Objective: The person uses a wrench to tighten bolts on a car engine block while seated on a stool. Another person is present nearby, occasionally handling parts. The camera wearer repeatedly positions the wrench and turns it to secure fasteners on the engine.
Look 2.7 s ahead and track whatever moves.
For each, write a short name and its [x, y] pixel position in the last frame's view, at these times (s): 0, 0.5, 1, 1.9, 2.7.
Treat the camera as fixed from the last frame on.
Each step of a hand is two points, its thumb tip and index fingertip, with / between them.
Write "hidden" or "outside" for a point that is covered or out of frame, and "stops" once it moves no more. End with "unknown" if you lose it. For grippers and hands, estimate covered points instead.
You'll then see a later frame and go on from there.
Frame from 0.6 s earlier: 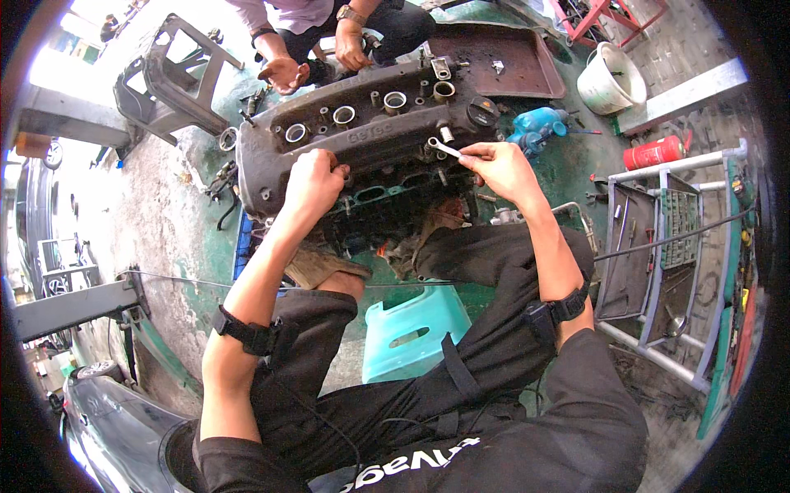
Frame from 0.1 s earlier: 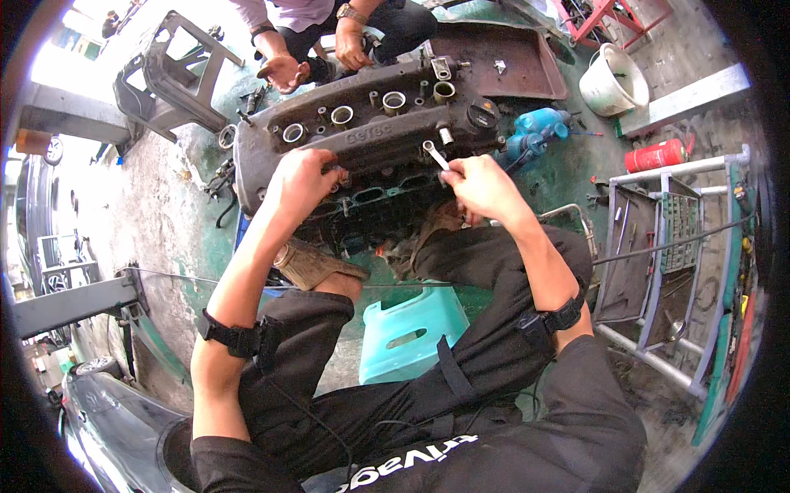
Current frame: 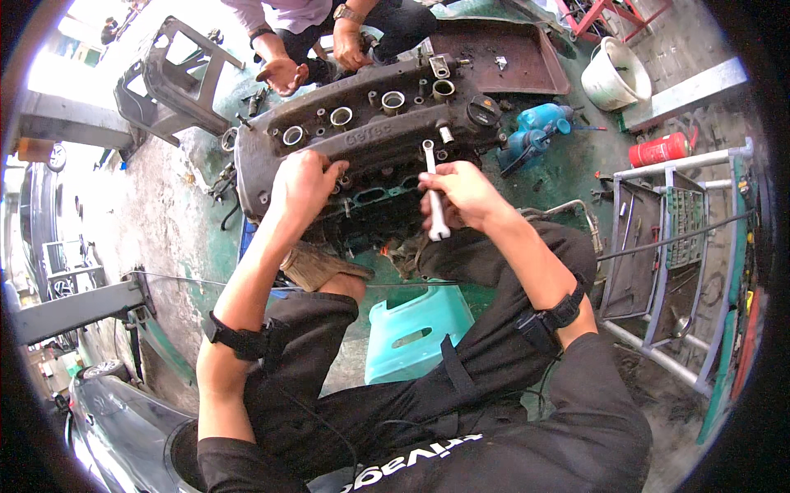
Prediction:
silver combination wrench: [433, 190] [419, 190] [460, 161] [403, 187] [459, 163]
left hand: [345, 164]/[324, 174] [326, 179]/[339, 165] [343, 167]/[325, 177] [344, 166]/[325, 177] [329, 178]/[335, 165]
right hand: [421, 173]/[421, 187] [417, 172]/[406, 193] [453, 163]/[458, 168] [404, 166]/[390, 187] [456, 160]/[454, 164]

